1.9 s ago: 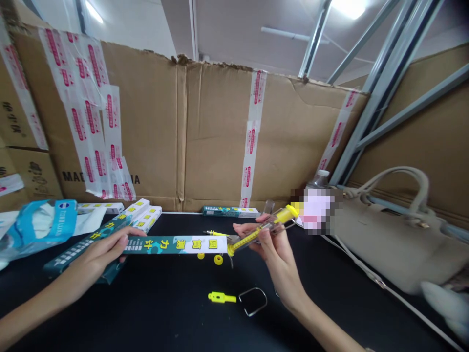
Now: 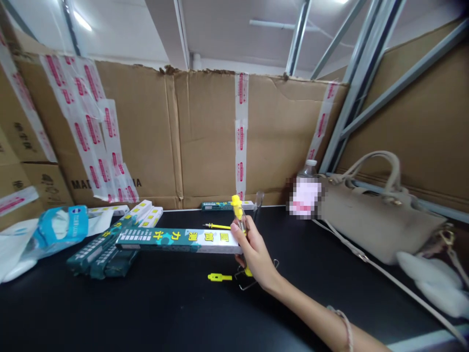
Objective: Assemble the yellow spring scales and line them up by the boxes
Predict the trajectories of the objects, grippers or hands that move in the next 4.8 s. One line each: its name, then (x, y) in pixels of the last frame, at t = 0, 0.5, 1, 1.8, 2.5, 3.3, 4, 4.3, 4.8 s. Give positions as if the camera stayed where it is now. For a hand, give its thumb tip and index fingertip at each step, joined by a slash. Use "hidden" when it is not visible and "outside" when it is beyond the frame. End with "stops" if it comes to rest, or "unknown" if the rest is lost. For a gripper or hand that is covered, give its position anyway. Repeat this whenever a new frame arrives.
long teal and white carton: (178, 240) (177, 245) (179, 258) (151, 267) (140, 269) (144, 267) (142, 271) (137, 275) (135, 278)
assembled yellow spring scale: (242, 223) (240, 225) (237, 227) (239, 234) (239, 235) (235, 229) (235, 233) (233, 235) (212, 248)
right hand: (233, 225)/(234, 230) (232, 226)/(232, 232) (229, 233)/(230, 237) (229, 231)/(226, 239) (232, 223)/(238, 223) (229, 230)/(236, 219) (232, 229)/(235, 223) (223, 241)/(232, 230) (226, 233)/(209, 244)

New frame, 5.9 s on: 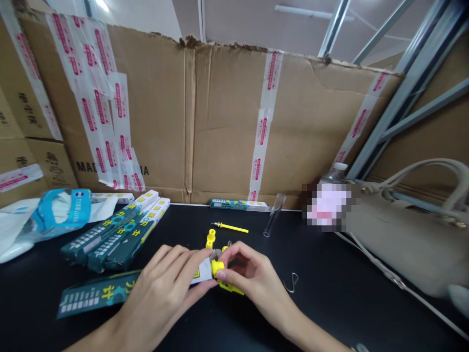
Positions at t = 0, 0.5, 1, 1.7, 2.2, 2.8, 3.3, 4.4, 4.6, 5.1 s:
long teal and white carton: (133, 286) (137, 288) (138, 289) (130, 288) (136, 283) (145, 285) (145, 282) (140, 283) (145, 291) (170, 235)
left hand: (212, 275)/(215, 255) (220, 297)/(220, 262) (212, 287)/(223, 265) (204, 273)/(214, 266) (210, 272)/(214, 259) (216, 269)/(218, 251) (217, 271)/(212, 256) (211, 267)/(210, 258) (220, 282)/(218, 268) (187, 236)/(186, 210)
right hand: (216, 276)/(221, 264) (216, 276)/(219, 277) (212, 281)/(219, 254) (216, 284)/(211, 257) (219, 278)/(220, 267) (219, 274)/(222, 271) (219, 268)/(219, 268) (217, 281)/(210, 272) (209, 285)/(216, 270) (239, 240)/(236, 240)

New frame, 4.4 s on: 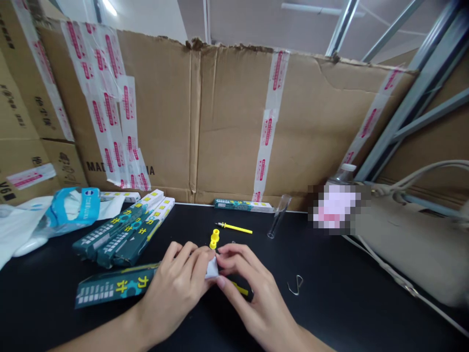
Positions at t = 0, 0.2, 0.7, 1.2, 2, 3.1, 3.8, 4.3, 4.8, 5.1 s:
long teal and white carton: (147, 280) (151, 287) (175, 234) (151, 234) (159, 228) stops
long teal and white carton: (243, 205) (243, 205) (243, 205) (243, 205) (243, 205) (240, 206) (215, 220) (222, 219) stops
yellow rod with spring: (235, 228) (235, 228) (235, 228) (235, 228) (235, 228) (235, 228) (223, 232) (240, 221) (233, 234) (234, 239)
left hand: (215, 266)/(214, 257) (223, 281)/(222, 268) (191, 235)/(191, 210) (167, 252)/(180, 231) (197, 251)/(206, 233) (192, 255)/(212, 249) (201, 249)/(210, 243) (214, 252)/(211, 235) (211, 246)/(210, 243) (213, 246)/(212, 246)
right hand: (221, 280)/(214, 271) (213, 284)/(220, 269) (242, 240)/(240, 240) (223, 287)/(217, 289) (219, 288)/(208, 286) (231, 212)/(233, 203) (238, 233)/(229, 229) (249, 229)/(247, 230) (235, 243)/(234, 246) (234, 247)/(234, 251)

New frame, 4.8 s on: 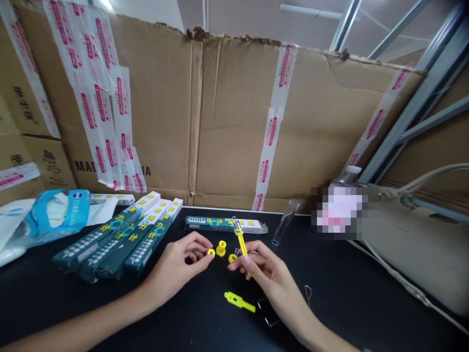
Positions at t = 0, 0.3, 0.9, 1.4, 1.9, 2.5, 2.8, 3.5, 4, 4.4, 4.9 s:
yellow rod with spring: (243, 246) (241, 251) (254, 244) (246, 252) (244, 261) (241, 258) (233, 268) (205, 253) (201, 245) (202, 242) (203, 241)
yellow ring cap: (232, 258) (232, 258) (232, 258) (238, 270) (225, 274) (223, 266) (225, 271) (210, 237) (204, 229) (203, 225) (203, 224)
small metal hook: (308, 293) (308, 293) (308, 293) (308, 293) (308, 293) (308, 293) (308, 293) (308, 293) (308, 293) (303, 298) (251, 258)
left hand: (214, 255)/(212, 252) (215, 255)/(214, 255) (212, 262)/(222, 259) (216, 272)/(224, 276) (225, 291)/(222, 275) (220, 272)/(216, 281) (221, 277)/(217, 283) (215, 247)/(212, 255) (210, 240)/(211, 237) (212, 240)/(210, 234) (213, 242)/(208, 233)
right hand: (241, 254)/(239, 256) (240, 257)/(239, 261) (246, 248)/(244, 251) (243, 257)/(238, 264) (235, 264)/(231, 266) (251, 250)/(251, 237) (236, 267)/(234, 252) (245, 254)/(230, 241) (258, 249)/(248, 248) (322, 309)/(295, 283) (257, 255)/(258, 261)

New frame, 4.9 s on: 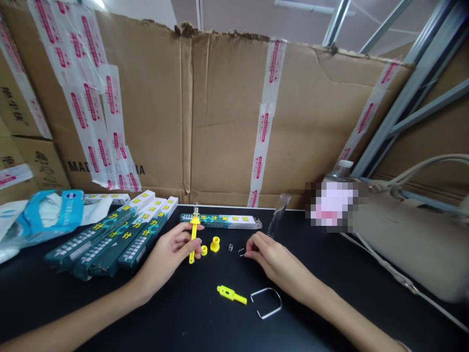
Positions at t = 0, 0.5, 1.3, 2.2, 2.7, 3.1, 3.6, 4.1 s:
yellow rod with spring: (194, 237) (200, 251) (203, 253) (203, 255) (202, 255) (201, 253) (203, 252) (198, 245)
yellow ring cap: (196, 221) (198, 233) (200, 235) (200, 236) (197, 236) (196, 234) (198, 236) (192, 229)
small metal hook: (242, 252) (209, 290) (204, 296) (208, 292) (207, 291) (206, 297) (208, 294) (207, 282)
left hand: (204, 238)/(201, 230) (215, 254)/(206, 251) (217, 260)/(208, 252) (217, 262)/(208, 252) (215, 259)/(207, 252) (215, 263)/(206, 253) (218, 263)/(207, 252) (212, 254)/(201, 244)
right hand: (250, 249)/(250, 256) (215, 290)/(228, 288) (211, 292)/(224, 290) (218, 278)/(228, 286) (213, 288)/(226, 288) (214, 289)/(224, 289) (215, 286)/(226, 287) (216, 294)/(215, 278)

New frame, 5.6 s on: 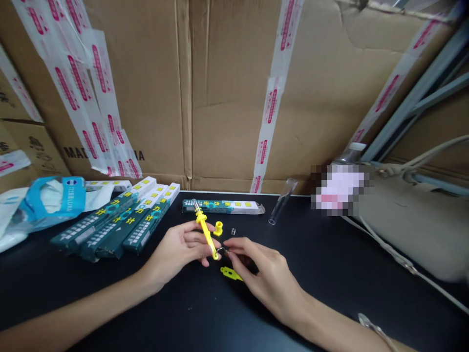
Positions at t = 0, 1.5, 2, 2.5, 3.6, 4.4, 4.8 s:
yellow rod with spring: (207, 233) (207, 233) (217, 240) (223, 246) (220, 249) stops
yellow ring cap: (202, 219) (203, 221) (216, 229) (223, 232) (220, 238) stops
small metal hook: (221, 251) (222, 259) (220, 270) (228, 273) (224, 277) stops
left hand: (221, 247)/(216, 232) (221, 247)/(212, 236) (226, 260)/(219, 248) (237, 265)/(230, 258) (235, 267)/(226, 268) (235, 267)/(224, 271) (233, 272)/(228, 270)
right hand: (232, 257)/(223, 248) (231, 263)/(225, 265) (226, 270)/(235, 280) (231, 282)/(240, 291) (231, 284)/(236, 286) (234, 285)/(234, 283) (235, 283)/(236, 282)

